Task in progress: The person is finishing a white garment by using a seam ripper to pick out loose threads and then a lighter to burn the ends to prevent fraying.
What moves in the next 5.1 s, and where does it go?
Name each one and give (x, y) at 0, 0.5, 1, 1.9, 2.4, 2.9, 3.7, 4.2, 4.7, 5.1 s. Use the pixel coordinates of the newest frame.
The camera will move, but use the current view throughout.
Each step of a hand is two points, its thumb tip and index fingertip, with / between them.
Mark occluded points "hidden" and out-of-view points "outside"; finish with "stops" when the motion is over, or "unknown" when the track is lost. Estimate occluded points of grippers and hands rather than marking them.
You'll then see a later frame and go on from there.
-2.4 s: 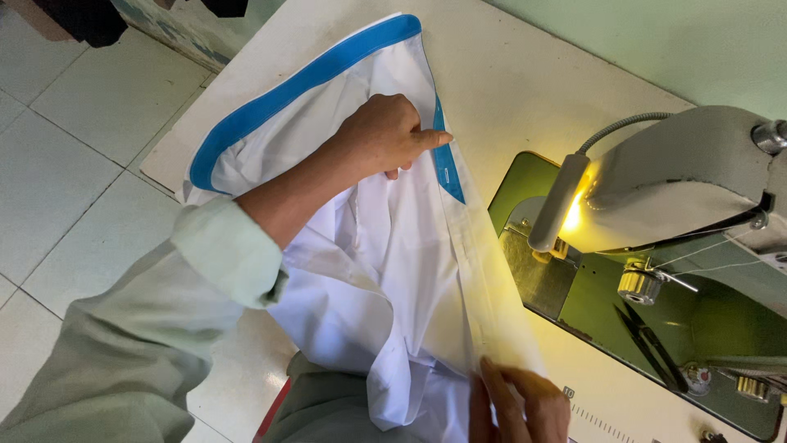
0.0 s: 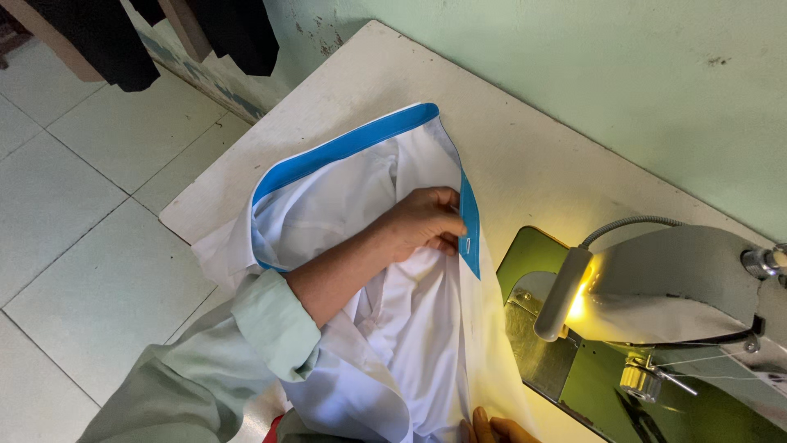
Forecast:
white shirt with blue collar: (387, 277) (382, 276) (377, 276) (370, 293) (367, 291) (376, 292) (381, 296) (388, 294) stops
left hand: (467, 239)/(471, 225) (446, 186)/(441, 180) (433, 177)/(433, 179) (476, 342)/(478, 333) (478, 363)/(475, 340) (490, 356)/(490, 323) (486, 350)/(481, 326) (478, 375)/(478, 369) (464, 362)/(464, 331) (470, 369)/(459, 349)

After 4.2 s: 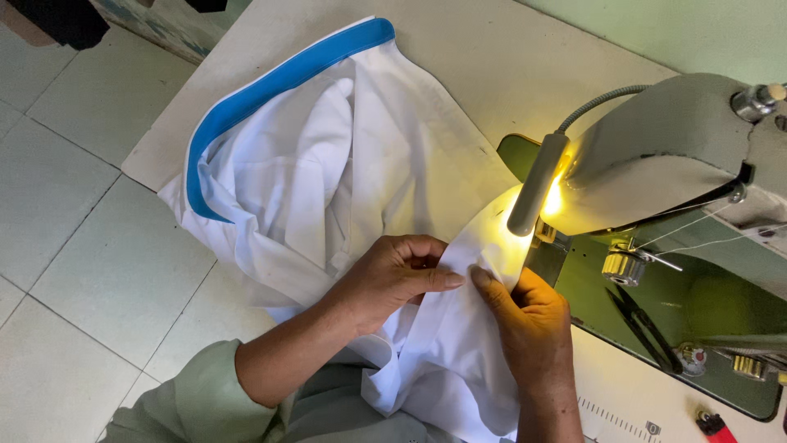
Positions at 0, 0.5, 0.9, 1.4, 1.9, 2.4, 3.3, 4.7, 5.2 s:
white shirt with blue collar: (363, 215) (357, 213) (360, 212) (352, 218) (352, 215) (353, 217) (352, 211) (350, 219) (336, 232)
black thread snips: (643, 329) (643, 329) (643, 329) (643, 329) (643, 329) (643, 329) (488, 351) (622, 343) (611, 320)
left hand: (460, 283)/(460, 279) (446, 274)/(446, 245) (451, 279)/(441, 263) (452, 289)/(438, 274) (455, 298)/(445, 284) (454, 301)/(444, 287) (457, 322)/(452, 292) (419, 402)/(446, 376) (238, 130)/(248, 129)
right hand: (480, 278)/(473, 283) (481, 281)/(479, 297) (480, 280)/(488, 305) (453, 314)/(453, 309) (467, 333)/(483, 321) (565, 311)/(556, 317) (476, 364)/(491, 332) (596, 332)/(626, 315) (479, 323)/(490, 286)

